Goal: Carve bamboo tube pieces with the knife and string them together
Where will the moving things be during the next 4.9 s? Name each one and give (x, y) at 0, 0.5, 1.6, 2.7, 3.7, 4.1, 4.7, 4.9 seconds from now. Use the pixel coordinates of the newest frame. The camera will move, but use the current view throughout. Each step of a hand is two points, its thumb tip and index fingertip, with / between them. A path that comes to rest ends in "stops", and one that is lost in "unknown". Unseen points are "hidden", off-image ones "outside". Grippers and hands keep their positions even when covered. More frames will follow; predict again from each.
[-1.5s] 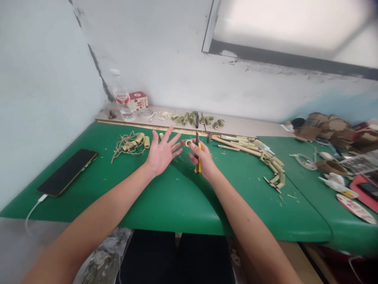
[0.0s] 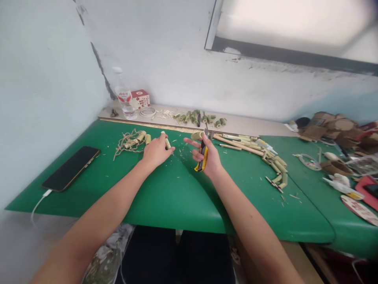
long flat bamboo piece: (166, 141) (174, 143) (182, 137) (178, 137) (183, 138) (182, 139) stops
left hand: (173, 147)/(167, 139) (169, 149)/(169, 145) (176, 144)/(178, 140) (175, 141)/(174, 141) (183, 143)/(180, 146) (183, 145)/(180, 148) stops

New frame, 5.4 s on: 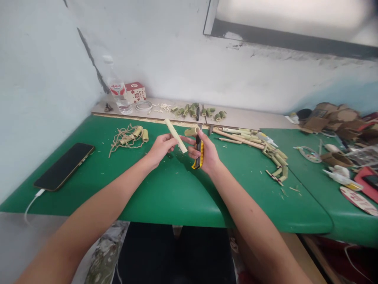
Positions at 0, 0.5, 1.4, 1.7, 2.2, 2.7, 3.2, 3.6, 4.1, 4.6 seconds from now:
short bamboo tube: (191, 132) (191, 132) (193, 130) (191, 132) (190, 133) (191, 132) (190, 132) (190, 133) (189, 133) (184, 135)
long flat bamboo piece: (176, 136) (175, 135) (169, 133) (170, 134) (169, 134) (164, 130) (163, 134) (164, 137) (166, 134) hidden
left hand: (180, 141)/(181, 141) (178, 140)/(180, 141) (172, 138)/(170, 140) (173, 139)/(171, 141) (171, 139)/(170, 142) (166, 136)/(161, 138) (165, 142)/(159, 144) (164, 144)/(159, 146) (164, 141)/(163, 143) (177, 142)/(176, 134)
right hand: (197, 128)/(193, 136) (196, 128)/(192, 136) (200, 126)/(194, 136) (197, 129)/(193, 137) (195, 130)/(192, 138) (197, 129)/(195, 137) (196, 129)/(193, 137) (196, 129)/(190, 137) (193, 132)/(191, 138) (186, 140)/(187, 134)

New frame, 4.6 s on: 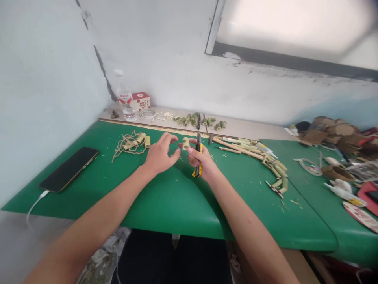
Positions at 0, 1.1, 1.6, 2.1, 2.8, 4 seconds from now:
yellow utility knife: (198, 155) (198, 155) (198, 155) (198, 155) (186, 151) (208, 140)
right hand: (187, 149)/(188, 142) (184, 154)/(186, 141) (184, 151)/(187, 145) (184, 148)/(188, 146) (180, 151)/(189, 160) (201, 138)/(206, 151)

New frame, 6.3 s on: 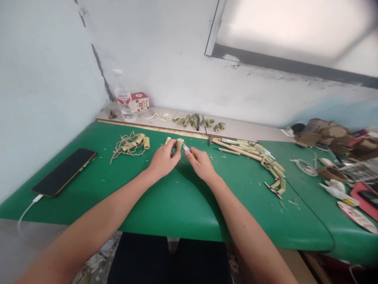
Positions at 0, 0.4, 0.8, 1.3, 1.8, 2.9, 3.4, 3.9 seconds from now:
yellow utility knife: (190, 152) (191, 155) (195, 157) (199, 158) (195, 157) (203, 149) (201, 151) (214, 155)
short bamboo tube: (180, 145) (179, 145) (180, 147) (182, 148) (182, 148) (181, 161) stops
right hand: (184, 150)/(192, 159) (183, 153)/(192, 161) (181, 155)/(190, 162) (181, 154)/(191, 162) (182, 155)/(192, 163) (195, 152)/(196, 143) (196, 154)/(194, 149) (198, 137)/(198, 130)

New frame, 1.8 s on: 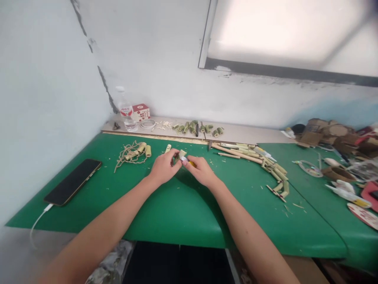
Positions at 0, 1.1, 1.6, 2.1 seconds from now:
yellow utility knife: (190, 163) (199, 154) (199, 156) (203, 159)
short bamboo tube: (181, 155) (181, 167) stops
right hand: (181, 160)/(191, 168) (194, 157)/(195, 149) (196, 160)/(193, 155) (195, 143)/(194, 136)

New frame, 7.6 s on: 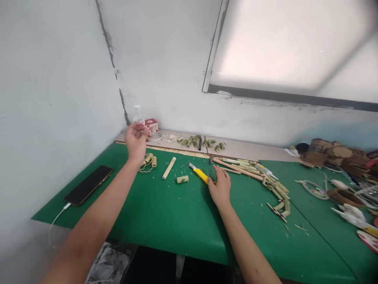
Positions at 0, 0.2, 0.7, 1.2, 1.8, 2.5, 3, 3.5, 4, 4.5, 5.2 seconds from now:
yellow utility knife: (201, 174) (201, 174) (201, 174) (201, 174) (198, 171) (198, 169) (197, 172) (194, 177) (194, 175) (195, 175) (199, 171)
short bamboo tube: (182, 179) (182, 179) (182, 179) (182, 179) (183, 176) (184, 162) stops
left hand: (149, 127)/(142, 126) (170, 143)/(169, 144) (180, 159)/(180, 153) (186, 170)/(183, 170) (181, 179)/(178, 180) (184, 165)/(182, 167) (186, 169)/(182, 166) (187, 171)/(182, 169) (186, 169)/(185, 166) stops
right hand: (210, 177)/(212, 165) (211, 177)/(211, 166) (207, 178)/(207, 167) (198, 177)/(199, 171) (198, 171)/(198, 170) (198, 170)/(196, 167) (194, 172)/(193, 171) (190, 175)/(189, 175) (191, 174)/(190, 175) (191, 174)/(190, 175) (195, 170)/(195, 173)

